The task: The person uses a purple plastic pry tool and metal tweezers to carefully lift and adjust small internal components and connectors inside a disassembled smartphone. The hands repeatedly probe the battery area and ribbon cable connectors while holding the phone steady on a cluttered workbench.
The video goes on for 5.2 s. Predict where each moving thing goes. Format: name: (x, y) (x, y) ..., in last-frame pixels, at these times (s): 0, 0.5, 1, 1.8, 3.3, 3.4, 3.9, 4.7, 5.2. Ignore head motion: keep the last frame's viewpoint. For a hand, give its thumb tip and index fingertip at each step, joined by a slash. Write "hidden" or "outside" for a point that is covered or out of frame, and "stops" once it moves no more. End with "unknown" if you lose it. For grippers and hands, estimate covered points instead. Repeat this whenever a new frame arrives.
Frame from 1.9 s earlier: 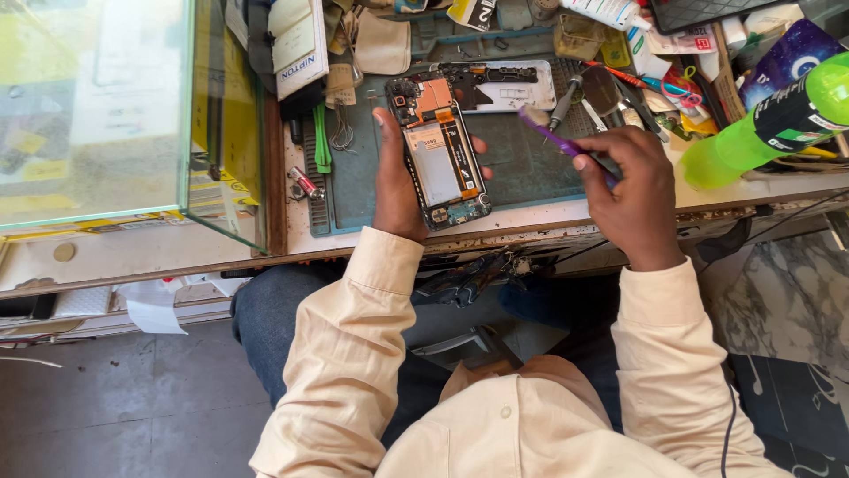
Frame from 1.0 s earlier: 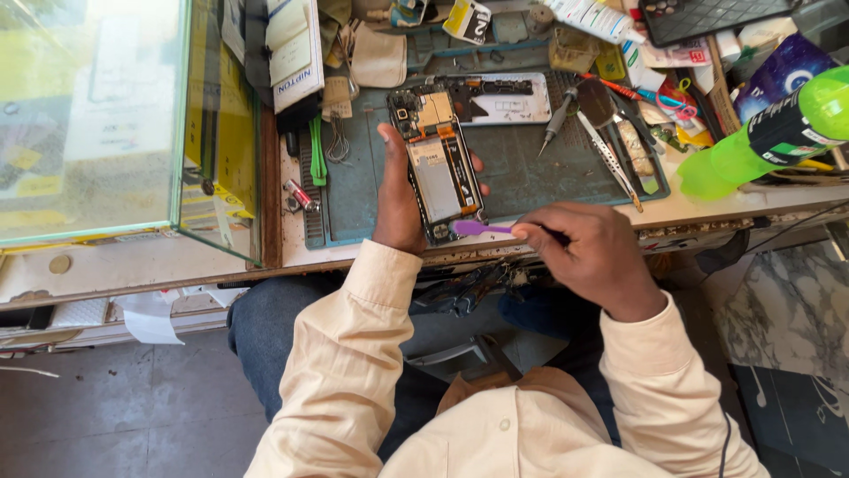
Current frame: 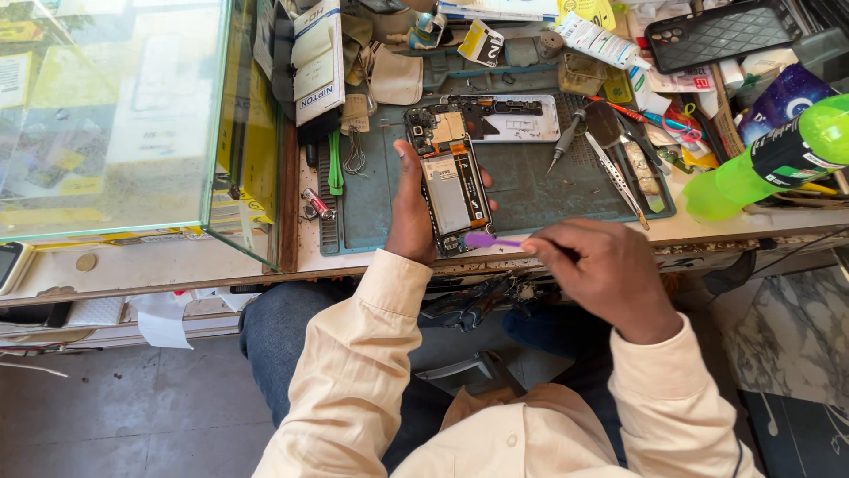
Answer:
disassembled smartphone: (448, 179) (462, 178) (419, 201) (456, 205) (452, 186) (452, 187) (454, 187) (451, 183) (459, 185)
purple plastic brush: (520, 244) (569, 202) (516, 155) (555, 200) (524, 232) (523, 232) (531, 233) (530, 233) (535, 223)
left hand: (392, 145)/(471, 130) (398, 148)/(479, 142) (353, 177)/(425, 162) (393, 173)/(473, 157) (393, 151)/(469, 138) (394, 153)/(469, 138) (392, 153)/(467, 138) (391, 150)/(464, 140) (396, 149)/(474, 148)
right hand: (527, 245)/(537, 241) (576, 207)/(577, 213) (512, 188)/(527, 197) (545, 209)/(559, 210) (534, 241)/(536, 224) (532, 242)/(535, 224) (536, 239)/(541, 224) (534, 242)/(541, 221) (542, 235)/(544, 213)

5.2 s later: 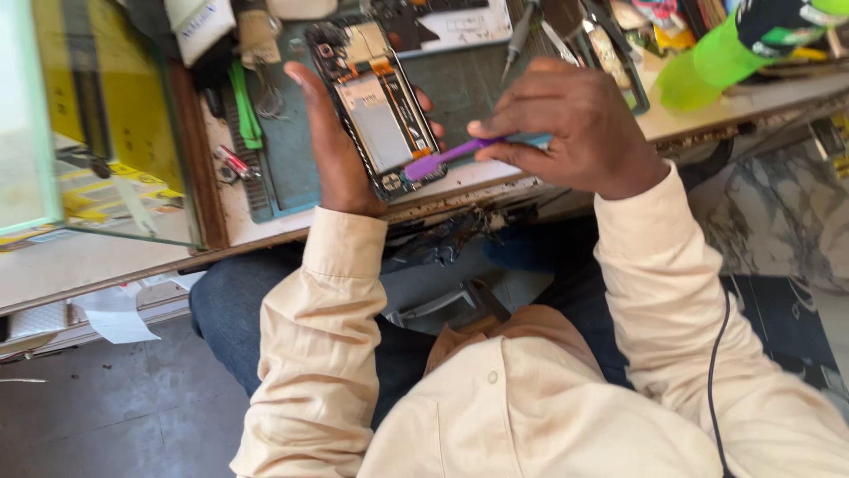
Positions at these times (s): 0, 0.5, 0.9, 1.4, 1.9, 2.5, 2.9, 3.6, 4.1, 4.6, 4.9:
disassembled smartphone: (377, 109) (377, 95) (375, 92) (380, 90) (374, 88) stops
purple plastic brush: (475, 145) (427, 156) (416, 151) (425, 153) (477, 114) (560, 17) outside (562, 11) stops
left hand: (278, 72)/(390, 56) (282, 63)/(396, 27) (282, 64)/(392, 23) (285, 61)/(397, 24) (273, 61)/(386, 22) (267, 66)/(381, 21) (262, 68)/(378, 22) (265, 69)/(380, 31) (266, 65)/(383, 24) stops
right hand: (486, 158)/(483, 130) (481, 168)/(484, 139) (482, 164)/(482, 136) (487, 167)/(487, 139) (515, 144)/(520, 113) (589, 79)/(582, 62) (581, 68)/(571, 34) (560, 77)/(570, 58) (521, 95)/(521, 87) (516, 93)/(526, 88) (510, 91)/(520, 88)

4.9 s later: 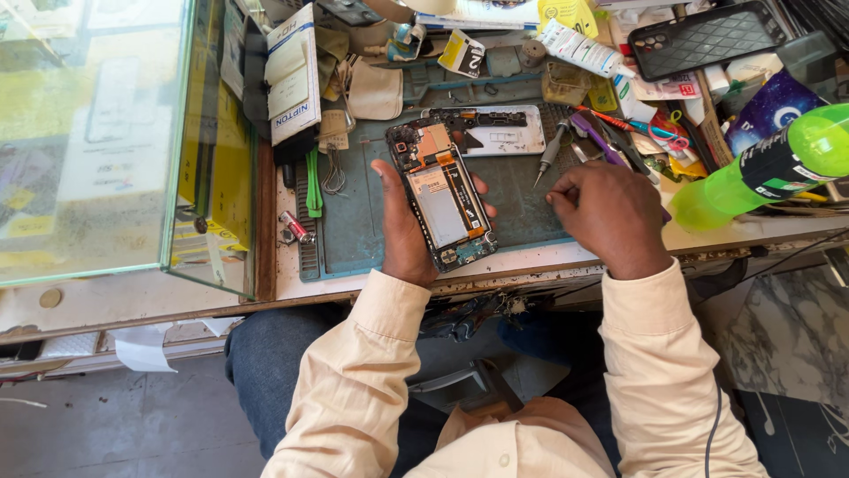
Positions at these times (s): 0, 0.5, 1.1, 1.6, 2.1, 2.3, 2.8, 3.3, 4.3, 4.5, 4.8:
right hand: (551, 199)/(559, 198) (538, 211)/(549, 202) (520, 211)/(519, 190) (534, 210)/(527, 194) (497, 252)/(493, 238) (489, 256)/(485, 236) (490, 253)/(491, 241) (479, 259)/(477, 251) stops

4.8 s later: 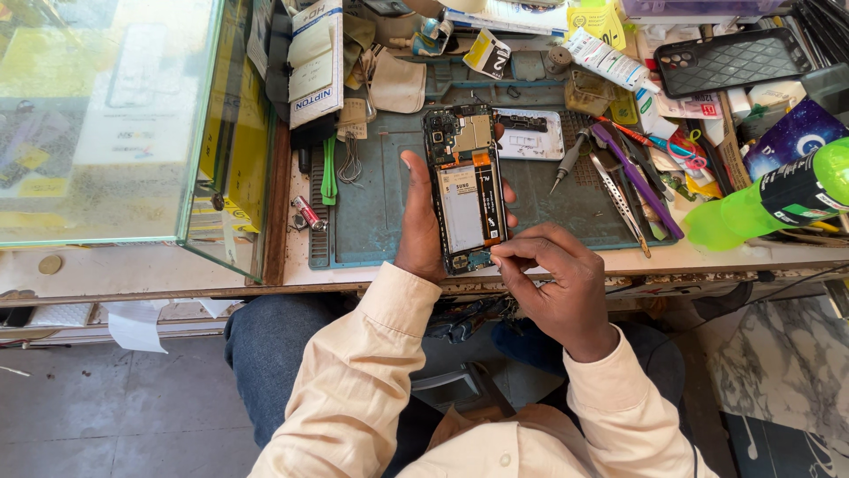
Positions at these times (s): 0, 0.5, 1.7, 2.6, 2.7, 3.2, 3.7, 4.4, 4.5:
disassembled smartphone: (466, 189) (469, 191) (469, 192) (465, 193) (463, 192) (458, 190) (458, 191) (446, 186) (444, 186)
left hand: (398, 157)/(493, 137) (402, 159)/(497, 140) (399, 160)/(496, 139) (394, 161)/(490, 146) (390, 160)/(486, 141) (380, 157)/(479, 132) (380, 156)/(476, 135) (386, 172)/(445, 127) (386, 171)/(446, 132)
right hand: (502, 258)/(499, 246) (498, 259)/(496, 249) (494, 261)/(493, 251) (494, 264)/(495, 254) (502, 258)/(503, 251) (524, 243)/(528, 237) (522, 237)/(528, 228) (506, 253)/(519, 231) (501, 252)/(518, 229)

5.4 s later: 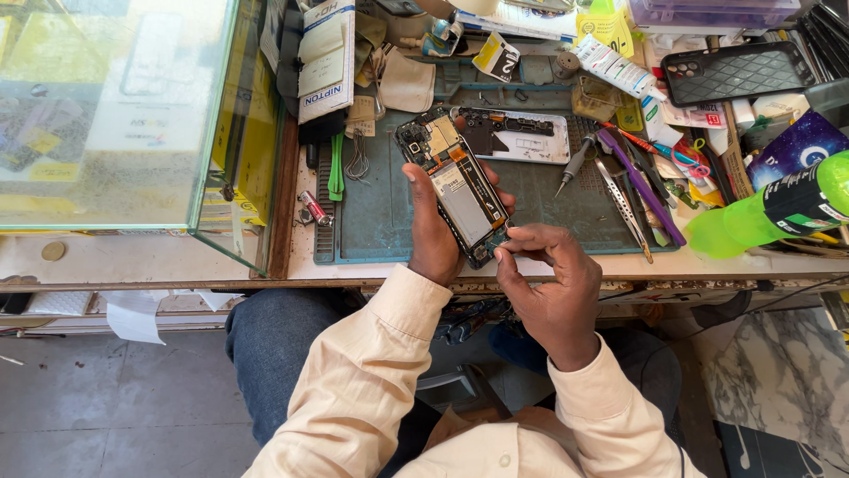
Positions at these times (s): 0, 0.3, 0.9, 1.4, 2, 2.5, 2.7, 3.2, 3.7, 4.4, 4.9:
left hand: (402, 174)/(455, 126) (402, 172)/(458, 127) (403, 173)/(466, 131) (402, 172)/(466, 128) (400, 172)/(465, 129) (393, 165)/(474, 130) (385, 166)/(482, 133) (390, 165)/(490, 137) (391, 165)/(490, 133) (395, 160)/(492, 137) (398, 161)/(495, 138)
right hand: (501, 251)/(515, 231) (502, 253)/(519, 232) (509, 249)/(525, 229) (508, 252)/(524, 230) (508, 250)/(523, 233) (507, 255)/(516, 247) (519, 253)/(518, 239) (514, 253)/(514, 247) (507, 264)/(503, 253) stops

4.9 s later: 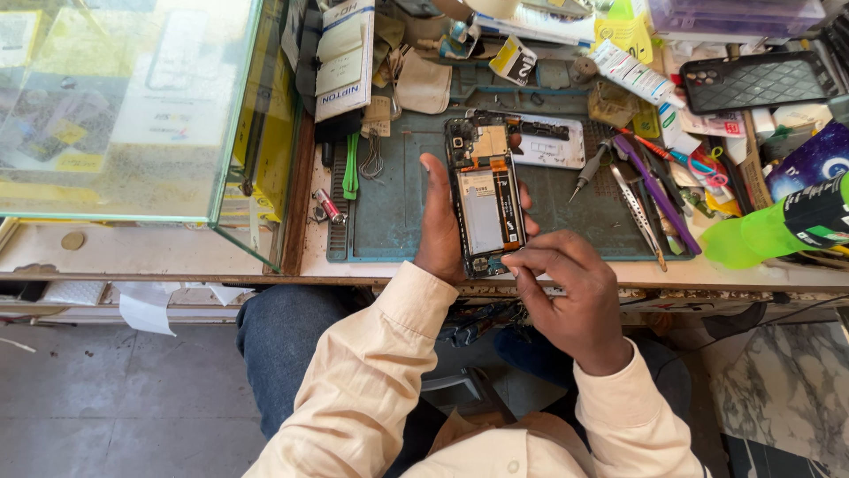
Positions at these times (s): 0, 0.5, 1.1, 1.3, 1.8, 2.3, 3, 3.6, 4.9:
disassembled smartphone: (486, 195) (487, 196) (471, 192) (475, 193) (471, 185) (489, 184) (501, 182) stops
purple plastic brush: (655, 191) (655, 191) (655, 191) (655, 191) (655, 191) (653, 185) (629, 199) (605, 212) (580, 241)
left hand: (415, 160)/(512, 139) (416, 159)/(511, 142) (399, 157)/(489, 132) (420, 149)/(495, 132) (468, 175)/(499, 161) (487, 175)/(497, 151) (508, 212)/(494, 148) (524, 231)/(494, 145) (513, 227)/(482, 138)
right hand: (519, 266)/(514, 257) (518, 264)/(514, 254) (564, 233)/(565, 224) (565, 228)/(565, 218) (568, 225)/(571, 215) (635, 201)/(647, 188) (628, 212)/(635, 199) (598, 218)/(607, 209) (588, 249)/(581, 234)

